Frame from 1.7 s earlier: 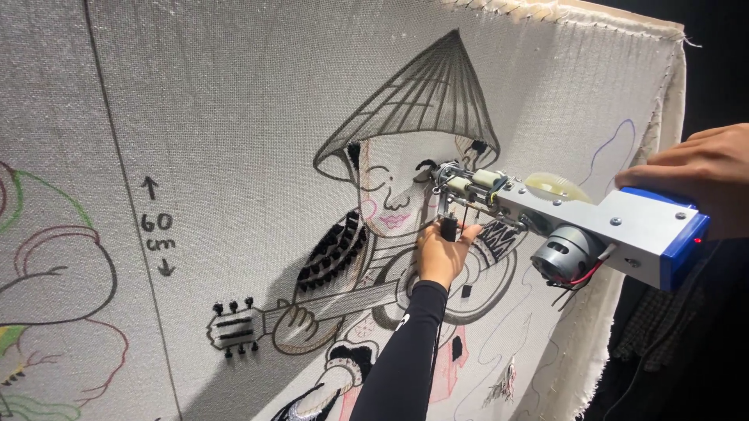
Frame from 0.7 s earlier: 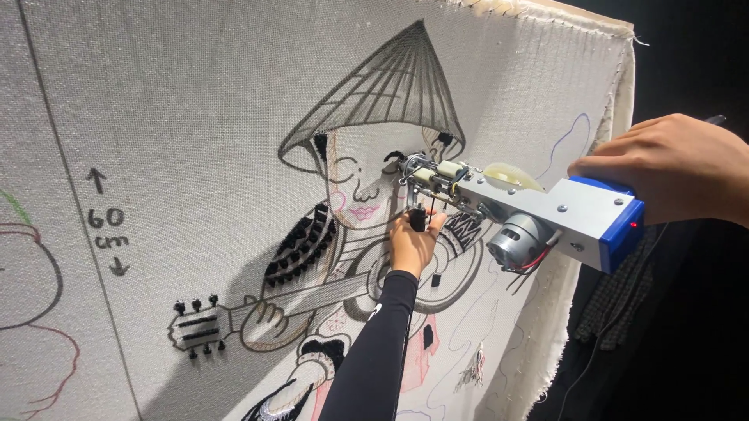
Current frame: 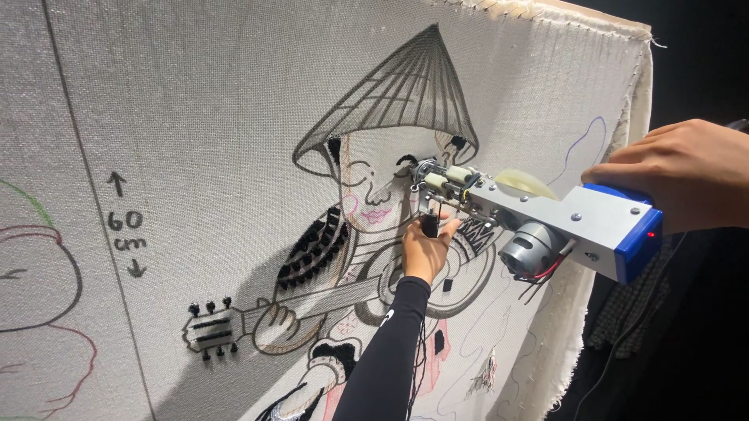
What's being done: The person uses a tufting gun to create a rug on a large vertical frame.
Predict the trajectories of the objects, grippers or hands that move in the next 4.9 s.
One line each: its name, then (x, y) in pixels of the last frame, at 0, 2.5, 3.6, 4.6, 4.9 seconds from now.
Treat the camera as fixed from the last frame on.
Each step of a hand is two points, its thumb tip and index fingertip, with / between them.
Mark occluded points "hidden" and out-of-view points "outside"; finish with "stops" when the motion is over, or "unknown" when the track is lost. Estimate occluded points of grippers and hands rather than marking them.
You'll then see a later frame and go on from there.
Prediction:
left hand: (458, 223)/(446, 220) (452, 227)/(433, 221) (448, 228)/(430, 223) (435, 232)/(415, 226) (430, 234)/(409, 227)

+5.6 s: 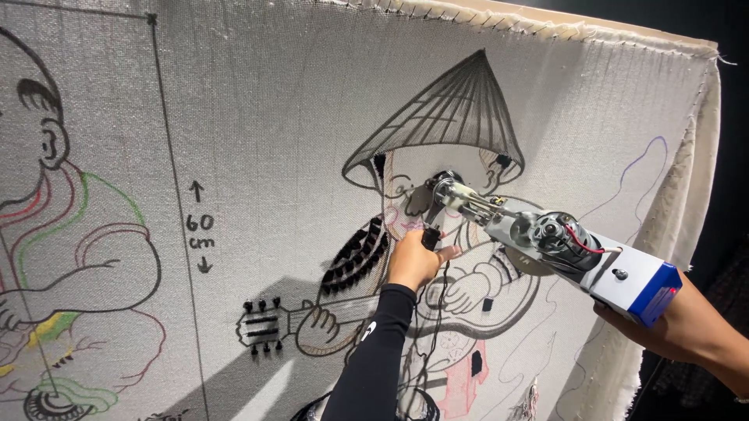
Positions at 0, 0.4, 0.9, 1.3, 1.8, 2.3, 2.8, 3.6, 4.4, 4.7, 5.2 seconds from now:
silver and blue tufting gun: (562, 246) (575, 261) (654, 339) (565, 324) (463, 356) (453, 363) (452, 370) (445, 375) (439, 380) (438, 382) (432, 384)
left hand: (461, 253)/(439, 240) (473, 259)/(455, 248) (537, 306)/(529, 315) (459, 329)/(464, 328) (377, 361)/(374, 355) (371, 374)/(369, 370) (372, 380)/(372, 375) (371, 387)/(371, 388) (365, 397)/(362, 393) (363, 400)/(361, 393) (359, 406)/(356, 400)
right hand: (594, 312)/(591, 284) (605, 324)/(603, 293) (641, 389)/(640, 356) (712, 361)/(601, 340) (488, 206)/(487, 202) (486, 202)/(490, 203) (479, 201)/(481, 199) (486, 208)/(487, 200) (462, 232)/(468, 199) (458, 226)/(464, 202) (477, 237)/(475, 233)

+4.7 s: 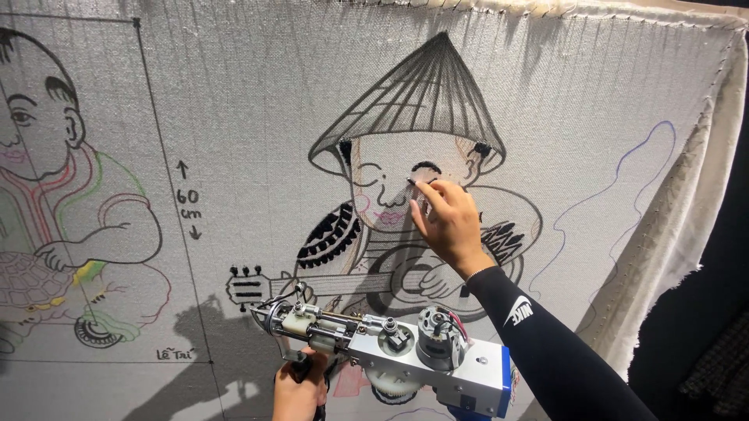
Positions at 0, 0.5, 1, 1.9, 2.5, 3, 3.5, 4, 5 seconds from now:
silver and blue tufting gun: (398, 351) (390, 352) (479, 327) (608, 348) (612, 324) (592, 282) (586, 284) (422, 321) (388, 345)
left hand: (323, 356)/(325, 350) (317, 361)/(318, 355) (387, 332)/(391, 339) (467, 326)/(462, 340) (483, 306)/(468, 301) (494, 261)/(472, 254) (472, 257)/(468, 265) (348, 319)/(356, 325) (317, 354)/(315, 354)
right hand: (411, 206)/(417, 181) (427, 218)/(427, 213) (557, 420)/(523, 377) outside/(602, 415) (636, 408)/(628, 378) (651, 337)/(647, 291) unknown

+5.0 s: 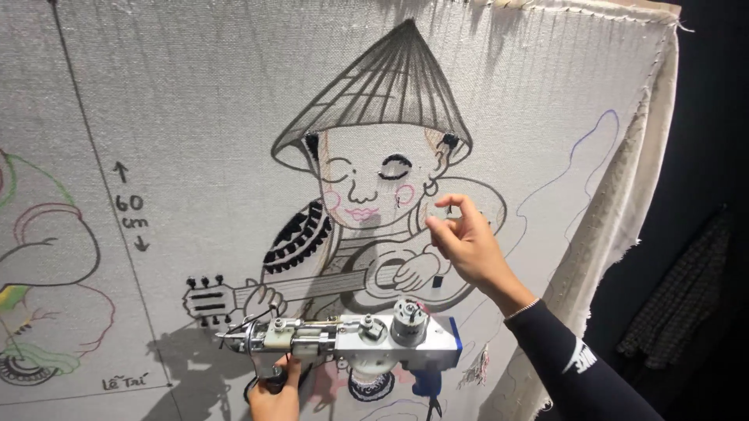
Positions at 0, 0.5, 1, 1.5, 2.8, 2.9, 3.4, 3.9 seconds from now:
silver and blue tufting gun: (369, 340) (376, 359) (382, 375) (387, 381) (391, 380) (390, 380) (391, 380) (396, 382)
thin metal pick tool: hidden (425, 198) (399, 179) (394, 179) (399, 177) (402, 177) (410, 174) (415, 174)
right hand: (434, 221)/(431, 209) (418, 204)/(417, 179) (408, 195)/(405, 176) (404, 193)/(403, 176) (412, 190)/(410, 175) (413, 189)/(412, 175) (420, 187)/(418, 173) (425, 184)/(423, 172)

